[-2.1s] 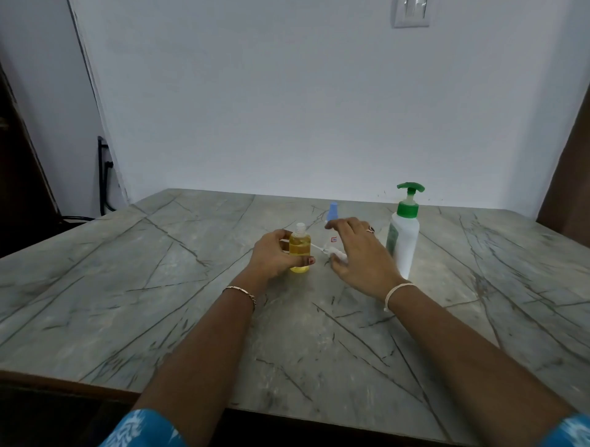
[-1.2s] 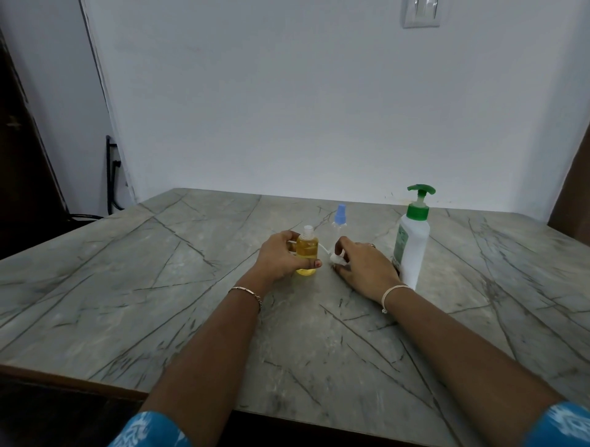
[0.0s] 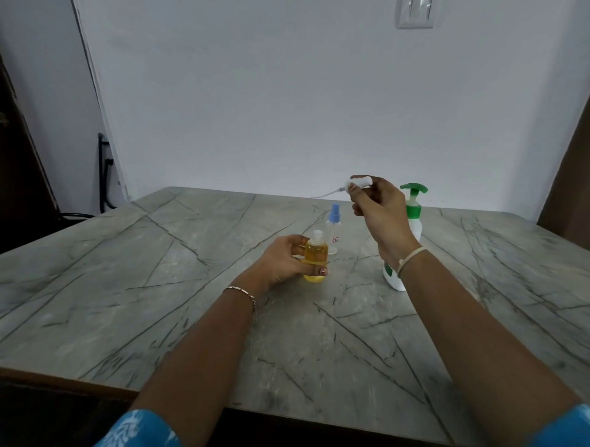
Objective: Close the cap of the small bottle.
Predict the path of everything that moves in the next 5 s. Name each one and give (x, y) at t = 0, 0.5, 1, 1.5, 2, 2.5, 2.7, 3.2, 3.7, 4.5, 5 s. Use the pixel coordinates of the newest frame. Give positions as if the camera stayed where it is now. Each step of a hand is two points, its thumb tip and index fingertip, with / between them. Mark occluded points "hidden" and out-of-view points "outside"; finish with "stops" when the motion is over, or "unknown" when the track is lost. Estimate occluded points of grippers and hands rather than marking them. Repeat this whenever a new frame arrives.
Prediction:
white spray cap with tube: (359, 183) (345, 181) (340, 186) (321, 216) (319, 225) stops
right hand: (352, 183)/(351, 179) (345, 173)/(337, 184) (336, 180)/(334, 183) (312, 216)/(317, 219) (318, 229)/(312, 215) (312, 232)/(317, 221) (305, 229)/(322, 225) (341, 201)/(325, 212) (313, 230)/(312, 220) stops

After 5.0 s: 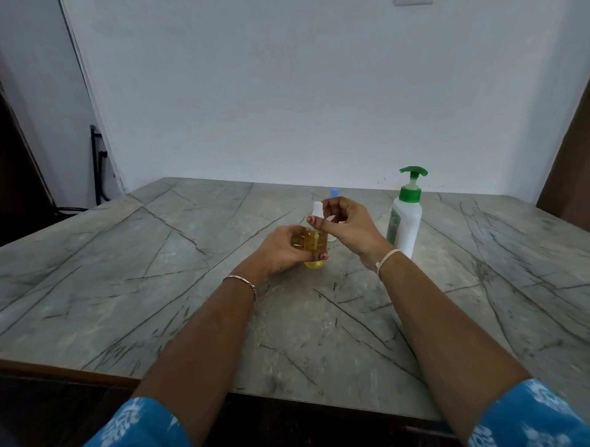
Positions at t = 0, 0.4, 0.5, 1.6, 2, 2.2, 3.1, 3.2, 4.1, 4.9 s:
small bottle of yellow liquid: (315, 246) (316, 245) (315, 245) (316, 247) (317, 248) (317, 248) (316, 247) (316, 247) (274, 232) (261, 230)
white spray cap with tube: (317, 213) (318, 214) (317, 214) (318, 216) (318, 217) (318, 217) (318, 216) (318, 216) (274, 203) (260, 202)
left hand: (326, 255)/(312, 233) (328, 256)/(313, 235) (328, 255)/(313, 235) (324, 251)/(318, 232) (323, 254)/(319, 234) (323, 254)/(319, 235) (324, 253)/(322, 234) (324, 253)/(321, 234) (292, 231)/(270, 220) (278, 227)/(257, 219)
right hand: (310, 218)/(315, 207) (310, 221)/(315, 208) (307, 219)/(315, 206) (315, 219)/(309, 211) (313, 221)/(312, 209) (312, 221)/(312, 209) (313, 219)/(314, 207) (313, 220)/(313, 207) (327, 214)/(327, 201) (325, 222)/(342, 206)

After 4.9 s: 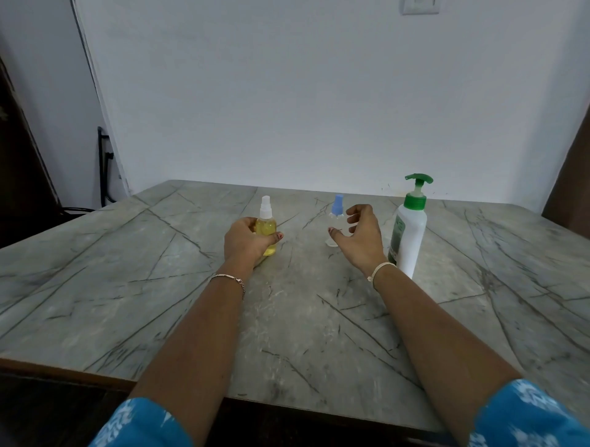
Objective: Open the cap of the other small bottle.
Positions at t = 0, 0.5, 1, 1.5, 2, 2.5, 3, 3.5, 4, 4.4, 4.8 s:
small bottle of yellow liquid: (265, 235) (266, 235) (276, 234) (281, 233) stops
white spray cap with tube: (265, 207) (266, 207) (276, 207) (282, 205) stops
small clear bottle: (335, 230) (335, 231) (334, 228) (322, 245) (304, 273) (302, 278) stops
blue spray cap with tube: (337, 206) (336, 206) (334, 202) (324, 214) (309, 243) (306, 247) (307, 244) (305, 245) (308, 242) (305, 240) (312, 231)
left hand: (283, 232)/(261, 223) (282, 236)/(262, 225) (289, 235)/(262, 229) (290, 241)/(271, 235) (316, 270)/(307, 250) (324, 281)/(310, 262) (321, 280)/(316, 262) (312, 284)/(311, 268) (316, 283)/(314, 261) (321, 281)/(312, 265) (313, 273)/(309, 255)
right hand: (329, 228)/(347, 212) (321, 231)/(339, 216) (321, 229)/(332, 218) (309, 247)/(319, 233) (294, 278)/(302, 256) (324, 265)/(316, 241) (291, 249)/(306, 238) (313, 251)/(310, 233) (289, 253)/(293, 231) (294, 255)/(304, 236) (306, 242)/(304, 220)

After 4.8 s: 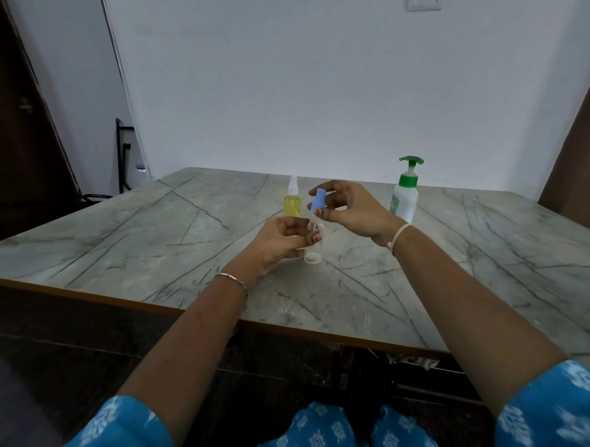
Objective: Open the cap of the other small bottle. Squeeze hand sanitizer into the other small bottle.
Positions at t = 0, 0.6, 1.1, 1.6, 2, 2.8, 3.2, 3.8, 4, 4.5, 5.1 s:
small clear bottle: (313, 242) (294, 239) (268, 234) (270, 235) (269, 235) (269, 234) (270, 234) (270, 233) (277, 234) (333, 230) (351, 226)
blue spray cap with tube: (319, 200) (341, 184) (300, 218) (298, 225) (296, 227) (299, 227) stops
left hand: (319, 238)/(317, 225) (301, 238)/(297, 224) (273, 240)/(270, 223) (274, 244)/(270, 227) (273, 244)/(270, 228) (274, 244)/(270, 226) (274, 245)/(271, 228) (277, 240)/(274, 224) (283, 242)/(280, 225) (342, 233)/(335, 221) (358, 231)/(350, 220)
right hand: (314, 211)/(312, 194) (334, 191)/(337, 180) (294, 226)/(302, 216) (294, 232)/(303, 221) (292, 232)/(305, 221) (302, 230)/(307, 226) (300, 227)/(309, 224) (313, 223)/(316, 219) (327, 218)/(327, 213) (361, 198)/(370, 199) (387, 198)/(426, 180)

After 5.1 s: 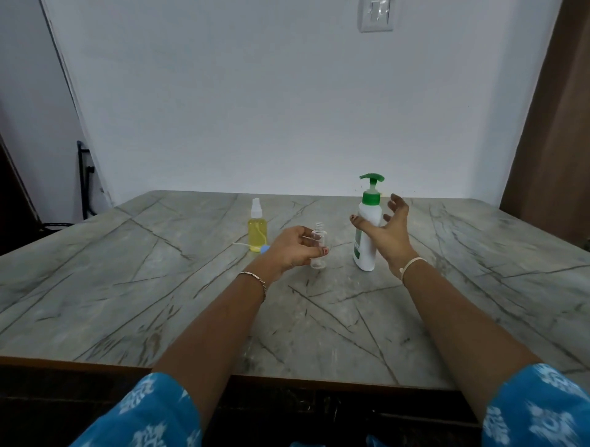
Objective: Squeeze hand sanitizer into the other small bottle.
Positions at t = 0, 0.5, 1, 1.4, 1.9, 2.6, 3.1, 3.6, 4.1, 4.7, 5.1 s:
white sanitizer bottle with green pump: (368, 227) (372, 227) (367, 239) (368, 239) (365, 242) (360, 244) stops
left hand: (325, 252)/(318, 241) (330, 250)/(320, 236) (332, 243)/(322, 228) (330, 240)/(323, 229) (329, 239)/(320, 228) (329, 240)/(323, 229) (329, 238)/(321, 227) (330, 232)/(319, 228) stops
right hand: (352, 216)/(390, 195) (348, 217)/(386, 167) (347, 245)/(332, 188) (349, 244)/(330, 193) (348, 251)/(323, 200) (338, 251)/(327, 214) (340, 255)/(323, 215) (341, 254)/(321, 212) (341, 253)/(323, 213) stops

